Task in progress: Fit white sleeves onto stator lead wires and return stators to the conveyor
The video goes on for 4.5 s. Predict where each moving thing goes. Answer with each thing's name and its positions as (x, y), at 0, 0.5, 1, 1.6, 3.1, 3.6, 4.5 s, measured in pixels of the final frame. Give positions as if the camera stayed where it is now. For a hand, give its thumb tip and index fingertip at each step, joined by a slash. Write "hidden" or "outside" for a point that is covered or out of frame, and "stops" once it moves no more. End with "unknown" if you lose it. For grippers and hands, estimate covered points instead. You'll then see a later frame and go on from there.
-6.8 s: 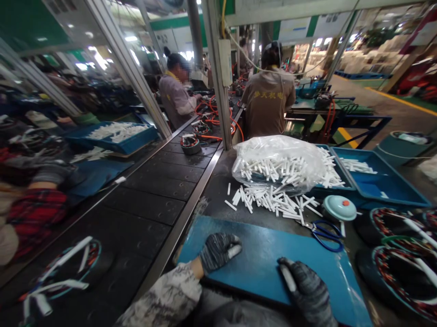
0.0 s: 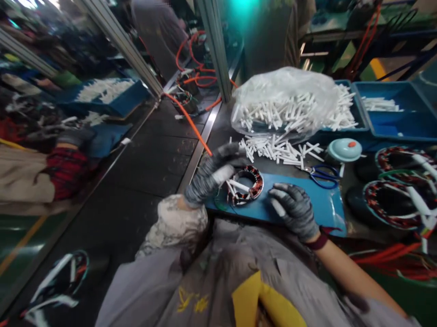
stator with orange cable: (244, 185) (244, 187) (242, 189) (243, 188) (243, 190) (243, 191) (240, 193)
left hand: (236, 174)/(240, 154) (246, 188)/(249, 178) (241, 184)/(241, 183) (244, 186)/(243, 186) (238, 211)/(241, 198) (242, 213)/(243, 197) (244, 213)/(252, 204)
right hand: (275, 201)/(271, 194) (253, 197)/(246, 184) (243, 188)/(244, 185) (243, 188)/(247, 185) (283, 186)/(281, 179) (277, 205)/(271, 201) (264, 202)/(254, 197)

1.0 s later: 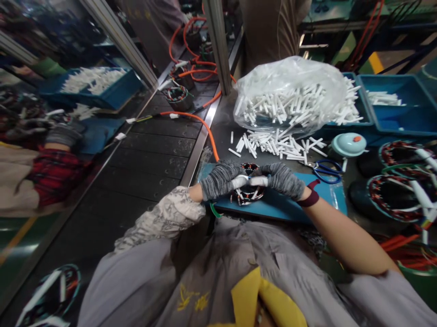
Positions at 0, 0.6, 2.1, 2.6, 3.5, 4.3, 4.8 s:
white sleeve: hidden hidden hidden hidden (261, 196) (271, 182) (274, 177)
left hand: (247, 179)/(245, 177) (249, 181)/(247, 181) (243, 206)/(245, 193) (247, 208)/(247, 192) (249, 208)/(256, 199) (254, 198)/(259, 186) (255, 196)/(261, 189)
right hand: (249, 183)/(248, 180) (248, 183)/(251, 180) (289, 181)/(286, 173) (283, 199)/(276, 196) (270, 196)/(260, 192) (292, 161)/(291, 160) (291, 185)/(289, 179)

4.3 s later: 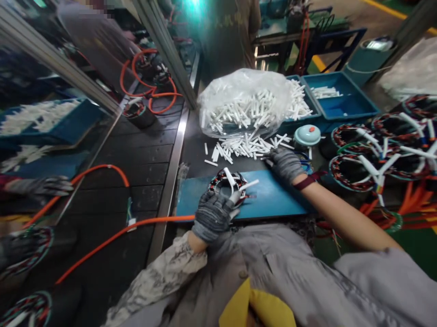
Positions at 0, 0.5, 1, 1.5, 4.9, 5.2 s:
stator with orange cable: (227, 189) (214, 179) (185, 186) (186, 192) (31, 241) (31, 241)
stator with orange cable: (139, 113) (139, 113) (139, 113) (139, 113) (182, 175) (204, 177)
white sleeve: hidden (268, 185) (250, 194) (241, 193) hidden hidden
left hand: (237, 204)/(239, 191) (237, 202)/(242, 194) (238, 204)/(244, 193) (237, 203)/(237, 191) (200, 183)/(191, 178) (214, 178)/(213, 169)
right hand: (266, 159)/(265, 158) (266, 183)/(264, 178) (254, 195)/(245, 191) (252, 202)/(238, 196) (274, 199)/(266, 195) (251, 192)/(245, 188)

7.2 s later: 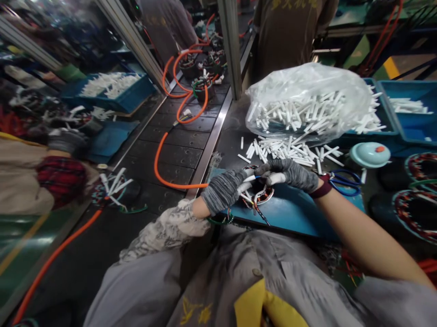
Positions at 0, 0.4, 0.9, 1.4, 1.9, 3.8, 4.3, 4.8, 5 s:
stator with orange cable: (255, 185) (254, 187) (256, 186) (257, 188) hidden hidden (244, 183) stops
white sleeve: hidden hidden hidden hidden hidden (277, 188) (269, 190) (265, 198) (263, 203)
left hand: (248, 182)/(252, 172) (248, 188)/(251, 187) (251, 186)/(249, 191) (265, 187)/(259, 177) unknown
right hand: (265, 184)/(254, 175) (257, 187)/(250, 182) (252, 189)/(253, 187) (277, 182)/(274, 176) (275, 178)/(276, 173) (277, 193)/(272, 185) (271, 191)/(266, 190) (263, 197)/(268, 206) (263, 193)/(272, 207)

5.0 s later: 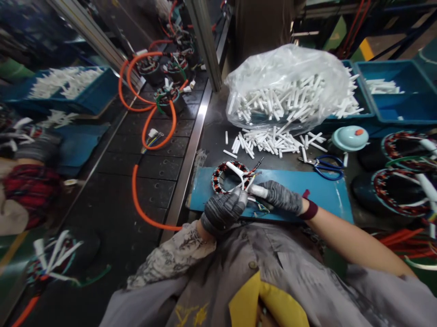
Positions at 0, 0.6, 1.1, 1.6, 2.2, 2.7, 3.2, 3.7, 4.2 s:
stator with orange cable: (230, 180) (231, 180) (230, 181) (230, 179) (227, 180) (228, 180) (227, 180) (222, 184) hidden
white sleeve: (251, 199) (257, 187) (256, 185) (256, 180) (249, 182) (250, 184) (246, 184) (243, 181) hidden
white sleeve: hidden hidden (271, 166) (256, 171) (251, 177) (248, 177) (246, 177) (244, 172) hidden
left hand: (240, 202)/(246, 195) (240, 203)/(247, 194) (234, 206)/(244, 190) (232, 199)/(238, 183) (229, 197)/(238, 185) (230, 196)/(239, 184) (232, 200)/(234, 185) (231, 204)/(230, 186) unknown
right hand: (250, 190)/(261, 202) (274, 157)/(276, 157) (272, 168)/(267, 161) (261, 174)/(253, 168) (256, 174)/(260, 185) (254, 175)/(250, 177) (256, 175)/(249, 167) (282, 207)/(273, 200) (282, 206)/(273, 202)

